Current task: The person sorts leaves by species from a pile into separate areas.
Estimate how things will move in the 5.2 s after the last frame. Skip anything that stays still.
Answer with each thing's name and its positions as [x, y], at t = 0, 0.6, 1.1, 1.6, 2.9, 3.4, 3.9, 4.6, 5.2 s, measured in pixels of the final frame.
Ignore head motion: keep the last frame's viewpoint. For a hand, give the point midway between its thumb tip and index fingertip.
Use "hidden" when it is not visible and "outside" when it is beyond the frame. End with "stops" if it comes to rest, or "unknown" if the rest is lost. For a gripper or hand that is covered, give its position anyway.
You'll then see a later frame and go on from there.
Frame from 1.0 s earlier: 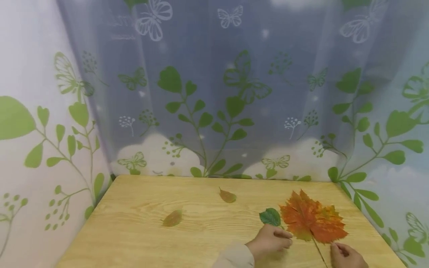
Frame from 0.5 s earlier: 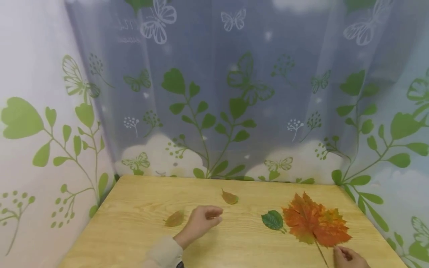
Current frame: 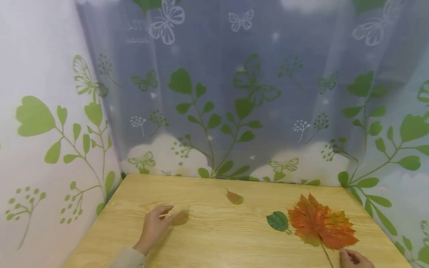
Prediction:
left hand: [177, 208] [173, 214] stops
right hand: [338, 245] [338, 245] [338, 245] [339, 238] [243, 197] [241, 196] [240, 197] [238, 196] [238, 193]

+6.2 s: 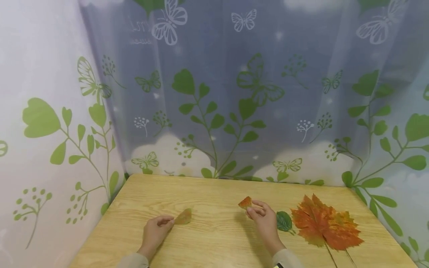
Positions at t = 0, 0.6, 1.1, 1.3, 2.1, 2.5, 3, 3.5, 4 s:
small red-orange leaf with a pale underside: [245, 203] [245, 212] [250, 212] [254, 215] [259, 218] [258, 217] [255, 217] stops

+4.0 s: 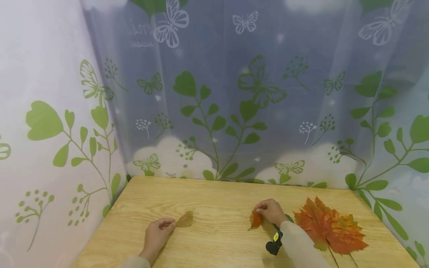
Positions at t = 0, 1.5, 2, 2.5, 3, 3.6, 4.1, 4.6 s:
small orange-brown leaf with a greenish tip: [185, 220] [185, 220] [185, 220] [185, 219] [184, 220] [186, 220] [186, 212] [201, 206]
left hand: [178, 218] [178, 218] [178, 218] [178, 218] [177, 221] [182, 218] [186, 213] [199, 207]
right hand: [254, 206] [255, 210] [252, 214] stops

